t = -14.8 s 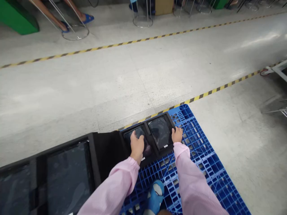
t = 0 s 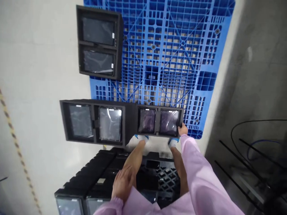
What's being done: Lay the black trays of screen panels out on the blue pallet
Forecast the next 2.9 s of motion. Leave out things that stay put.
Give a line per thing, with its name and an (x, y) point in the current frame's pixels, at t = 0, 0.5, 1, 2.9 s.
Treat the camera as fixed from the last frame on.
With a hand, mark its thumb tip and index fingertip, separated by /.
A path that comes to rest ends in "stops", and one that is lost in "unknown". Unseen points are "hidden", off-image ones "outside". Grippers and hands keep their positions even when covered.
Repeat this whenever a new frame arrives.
black tray with two screen panels: (94, 122) (94, 122) (94, 122) (205, 114)
left hand: (130, 175)/(132, 169) (131, 172)/(135, 168) (125, 171)/(129, 167) (130, 171)/(130, 168)
right hand: (179, 127)/(180, 123) (179, 137)/(179, 136) (146, 133)/(147, 134) (204, 133)/(203, 134)

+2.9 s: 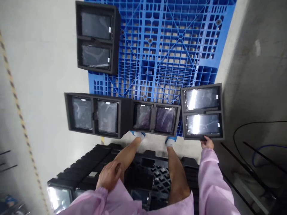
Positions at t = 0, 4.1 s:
black tray with two screen panels: (203, 112) (147, 116)
left hand: (119, 168)/(120, 165) (114, 140)/(111, 142)
right hand: (202, 133)/(201, 135) (166, 120)/(166, 119)

